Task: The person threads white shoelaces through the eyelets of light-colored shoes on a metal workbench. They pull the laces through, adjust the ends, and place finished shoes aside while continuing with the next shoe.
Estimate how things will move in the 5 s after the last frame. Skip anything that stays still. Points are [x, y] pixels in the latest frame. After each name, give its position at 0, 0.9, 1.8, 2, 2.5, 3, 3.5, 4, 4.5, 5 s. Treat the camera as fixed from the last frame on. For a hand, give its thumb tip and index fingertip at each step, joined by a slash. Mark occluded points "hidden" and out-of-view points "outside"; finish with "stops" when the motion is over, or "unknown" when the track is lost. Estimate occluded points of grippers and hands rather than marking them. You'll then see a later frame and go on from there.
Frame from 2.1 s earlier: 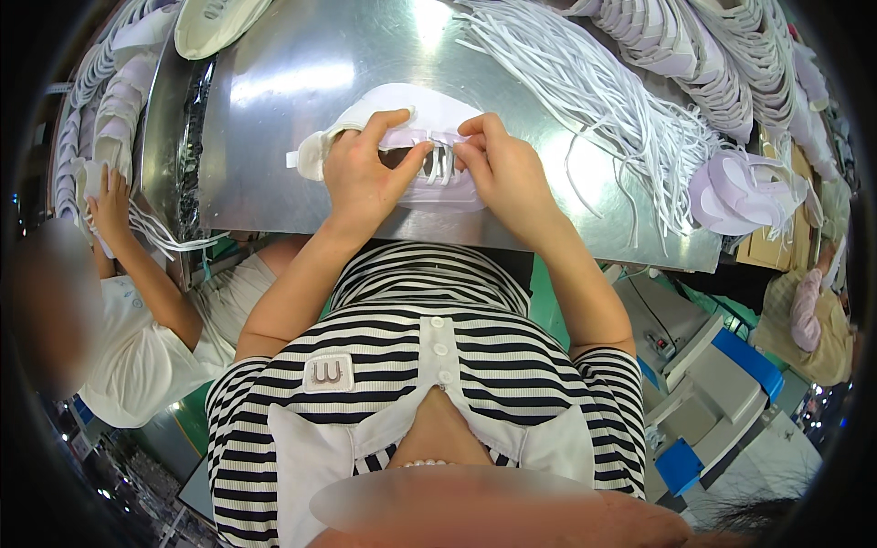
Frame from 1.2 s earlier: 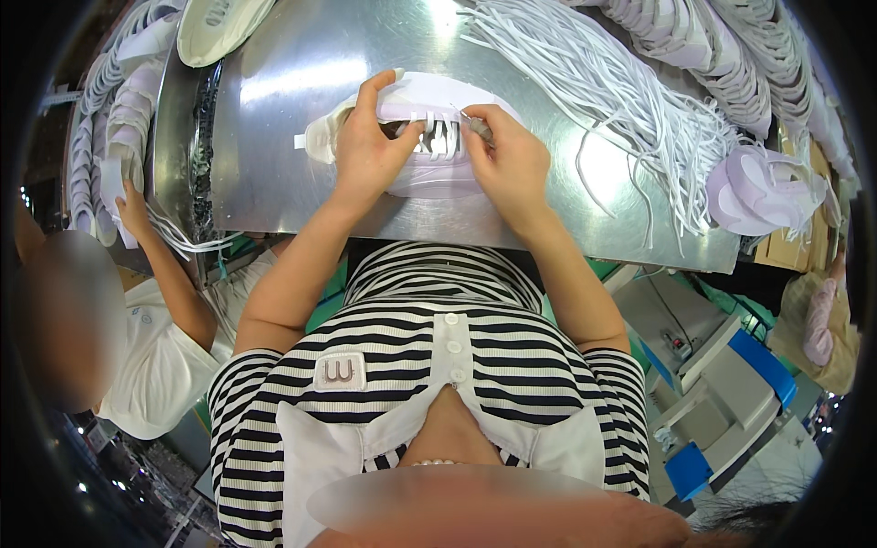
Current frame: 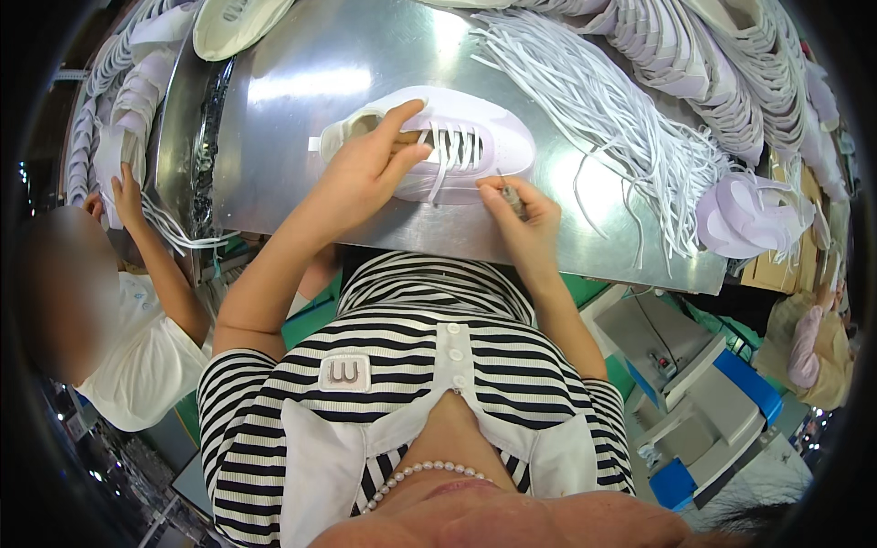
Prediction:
white and lilac shoe upper: [428, 144] [410, 153] [406, 165] [408, 170] [331, 157] [226, 21] [225, 8] stops
white and lilac shoe upper: hidden hidden hidden hidden outside outside outside outside [283, 134] [329, 133]
white shoelace: [451, 151] [448, 146] [450, 164] [450, 162] [420, 128] [239, 39] hidden hidden hidden hidden
white shoelace: hidden hidden hidden hidden hidden hidden hidden hidden [556, 65] [411, 144]
small metal lacing hook: [513, 196] [469, 187] [502, 129] [504, 123] [468, 102] [530, 82] [576, 70] [581, 60] hidden hidden
left hand: [424, 150]/[421, 115] [431, 175]/[420, 154] [414, 205]/[405, 185] [402, 200]/[395, 169] [313, 163]/[351, 132] outside outside outside [424, 131]/[431, 111] [329, 126]/[315, 113]
right hand: [470, 196]/[471, 185] [456, 193]/[464, 186] [488, 129]/[495, 121] [498, 131]/[501, 121] [469, 105]/[461, 98] [525, 59]/[535, 45] [562, 65]/[563, 60] [568, 51]/[571, 46] [555, 1]/outside [409, 85]/[411, 91]

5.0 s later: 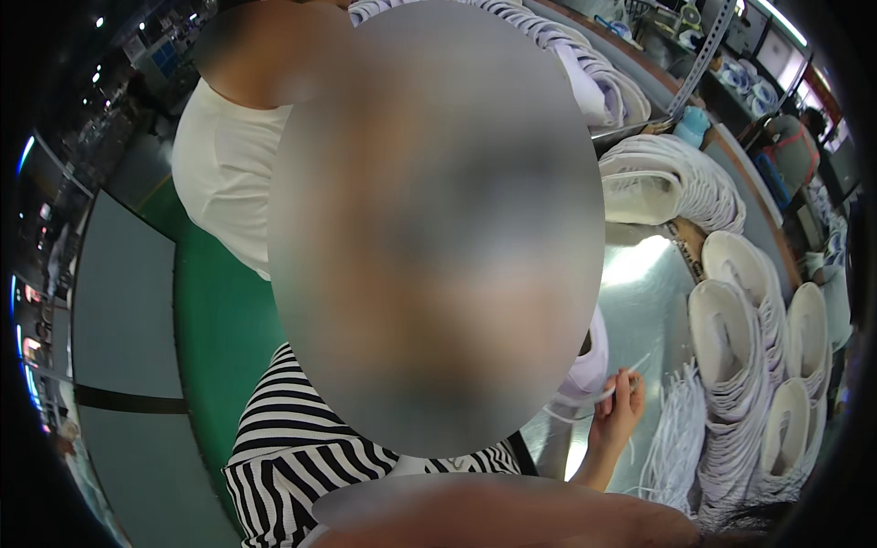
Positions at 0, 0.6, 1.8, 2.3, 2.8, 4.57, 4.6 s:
white and lilac shoe upper: [586, 359] [578, 324] [579, 311] [561, 313] [548, 349] [627, 331] [629, 326]
white shoelace: [592, 401] [564, 384] [560, 364] [544, 373] [555, 412] [591, 356] [578, 368]
small metal lacing hook: hidden hidden [588, 348] [601, 365] [611, 381] hidden hidden
left hand: [570, 334]/[573, 315] [602, 338]/[592, 356] [582, 328]/[585, 327] [582, 337]/[589, 331] [577, 379]/[586, 357] [576, 340]/[591, 332] [576, 334]/[590, 325]
right hand: [629, 376]/[626, 379] [605, 355]/[604, 355] [590, 352]/[594, 345] [600, 351]/[603, 345] [602, 372]/[610, 370] [577, 368]/[571, 372] [566, 379]/[561, 383]

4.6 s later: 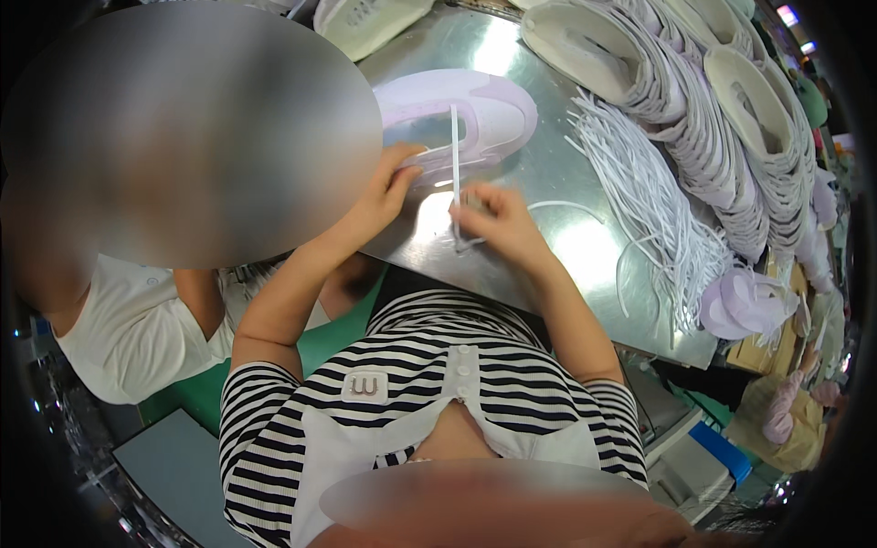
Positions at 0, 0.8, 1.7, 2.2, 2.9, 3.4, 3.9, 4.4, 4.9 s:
white and lilac shoe upper: [444, 121] [439, 158] [421, 159] [426, 159] [411, 151] [428, 149] [427, 155] [443, 158] [442, 160]
white shoelace: [456, 192] [497, 196] [472, 187] [469, 163] [456, 161] [433, 219] [428, 226] [439, 218] [440, 217]
small metal lacing hook: hidden [562, 161] [490, 130] [486, 185] [511, 164] [530, 148] [524, 150] [531, 154] [534, 168]
left hand: [417, 169]/[424, 149] [435, 178]/[446, 161] [462, 171]/[449, 168] [460, 165]/[447, 166] [436, 177]/[445, 163] [432, 161]/[437, 144] [443, 174]/[442, 178] [441, 153]/[438, 154] [450, 160]/[448, 162]
right hand: [453, 212]/[456, 217] [541, 162]/[537, 155] [479, 132]/[484, 119] [481, 187]/[485, 186] [533, 178]/[538, 173] [501, 146]/[520, 136] [489, 155]/[514, 140] [503, 153]/[518, 149] [499, 172]/[515, 160]

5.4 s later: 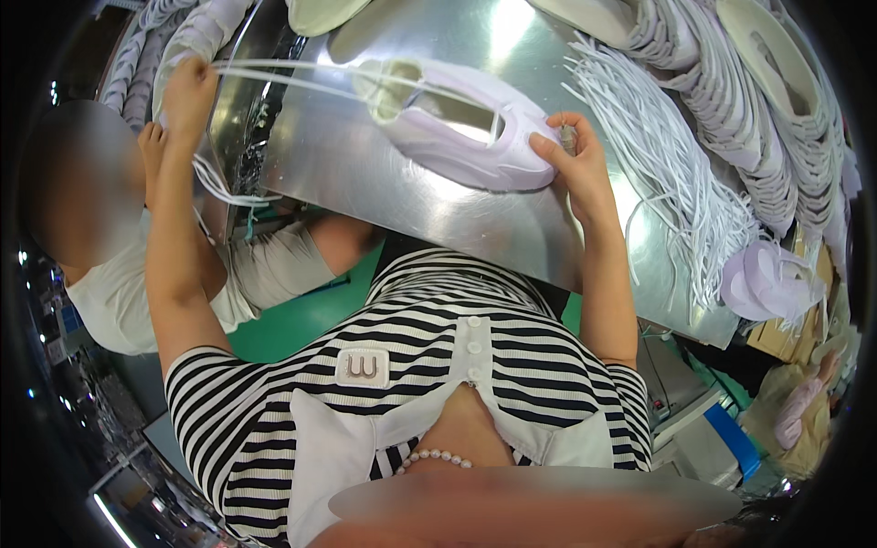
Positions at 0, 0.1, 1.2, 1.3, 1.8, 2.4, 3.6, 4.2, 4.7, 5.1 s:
white and lilac shoe upper: [459, 126] [457, 128] [435, 133] [439, 128] [426, 120] [435, 122] [430, 129] [428, 141] stops
white shoelace: [359, 81] [354, 87] [473, 139] [469, 134] [461, 132] [465, 141] [468, 133] [460, 140] stops
small metal lacing hook: [567, 137] [561, 140] [515, 111] [509, 113] [482, 131] [486, 130] [480, 100] [491, 89] [477, 168] [463, 161]
left hand: [219, 62]/[216, 64] [208, 63]/[206, 62] [450, 104]/[443, 120] [457, 97]/[456, 117] [450, 125]/[449, 113] [449, 131]/[444, 120] [452, 130]/[450, 113] [434, 170]/[427, 161] [441, 166]/[424, 149] [448, 183]/[438, 164]
right hand: [531, 139]/[545, 123] [532, 143]/[543, 128] [484, 114]/[491, 101] [479, 119]/[492, 100] [460, 137]/[483, 105] [472, 139]/[485, 123] [477, 110]/[480, 99] [485, 104]/[493, 91] [468, 184]/[477, 161] [453, 173]/[469, 153]

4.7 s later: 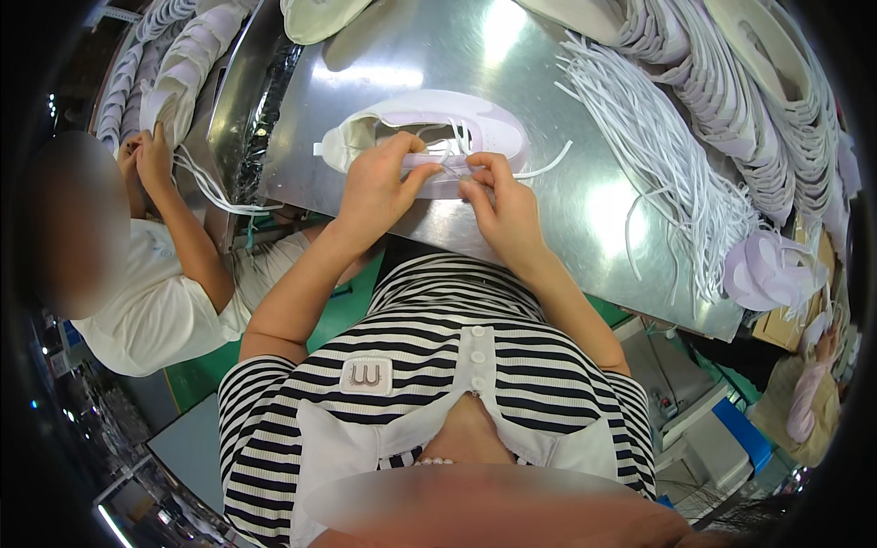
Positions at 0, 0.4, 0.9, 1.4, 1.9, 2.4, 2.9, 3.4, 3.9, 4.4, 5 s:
white and lilac shoe upper: [425, 142] [425, 142] [428, 154] [443, 165] [433, 174] [431, 163] [427, 160] [444, 175] [454, 163] [450, 133] [447, 113]
white shoelace: [460, 142] [456, 141] [449, 173] [481, 176] [459, 183] [453, 175] [450, 173] [467, 163] [482, 155] [471, 139] [461, 135]
small metal lacing hook: [473, 170] [458, 164] [452, 155] [585, 70] [471, 140] [470, 155] [470, 150] [500, 150] [526, 150] [516, 162] [500, 180]
left hand: [437, 169]/[419, 153] [444, 185]/[433, 168] [440, 198]/[428, 188] [442, 210]/[434, 195] [444, 162]/[423, 135] [442, 158]/[420, 132] [436, 160]/[414, 134] [439, 163]/[435, 132] [448, 150]/[438, 124] [447, 161]/[446, 144] [435, 178]/[424, 157]
right hand: [464, 186]/[472, 162] [449, 176]/[463, 155] [452, 166]/[449, 153] [513, 92]/[507, 64] [451, 152]/[453, 142] [468, 166]/[473, 154] [464, 161]/[473, 144] [469, 158]/[465, 132] [507, 158]/[522, 144] [491, 199]/[492, 185] [466, 179]/[476, 180]

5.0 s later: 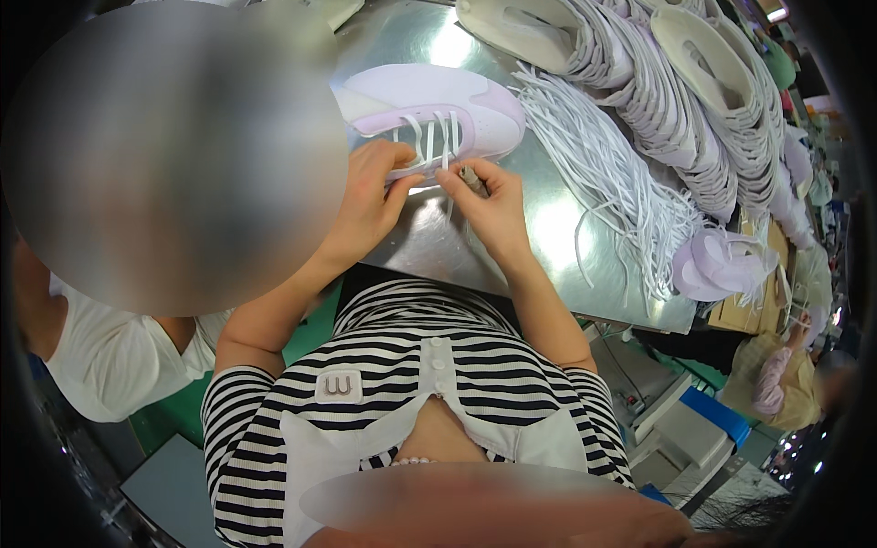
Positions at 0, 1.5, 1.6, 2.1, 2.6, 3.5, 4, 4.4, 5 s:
white and lilac shoe upper: [428, 119] [428, 167] [428, 167] [435, 165] [430, 168] [430, 178] [432, 197] [422, 191] [426, 191]
white shoelace: [436, 141] [455, 171] [456, 171] [458, 170] [447, 174] [456, 222] [464, 202] [455, 198] [455, 208]
small metal lacing hook: [471, 179] [486, 166] [487, 166] [476, 215] [462, 198] [474, 186] [508, 189] [474, 162] [472, 194]
left hand: [416, 178]/[406, 159] [436, 197]/[435, 176] [438, 195]/[432, 176] [448, 197]/[433, 184] [442, 210]/[436, 197] [437, 227]/[438, 218] [445, 212]/[443, 167] [444, 189]/[431, 158] [440, 196]/[431, 161]
right hand: [442, 179]/[449, 181] [469, 168]/[476, 156] [470, 167]/[480, 152] [468, 215]/[475, 213] [451, 207]/[465, 202] [463, 189]/[462, 172] [483, 197]/[480, 182] [456, 172]/[454, 168] [470, 198]/[476, 195]

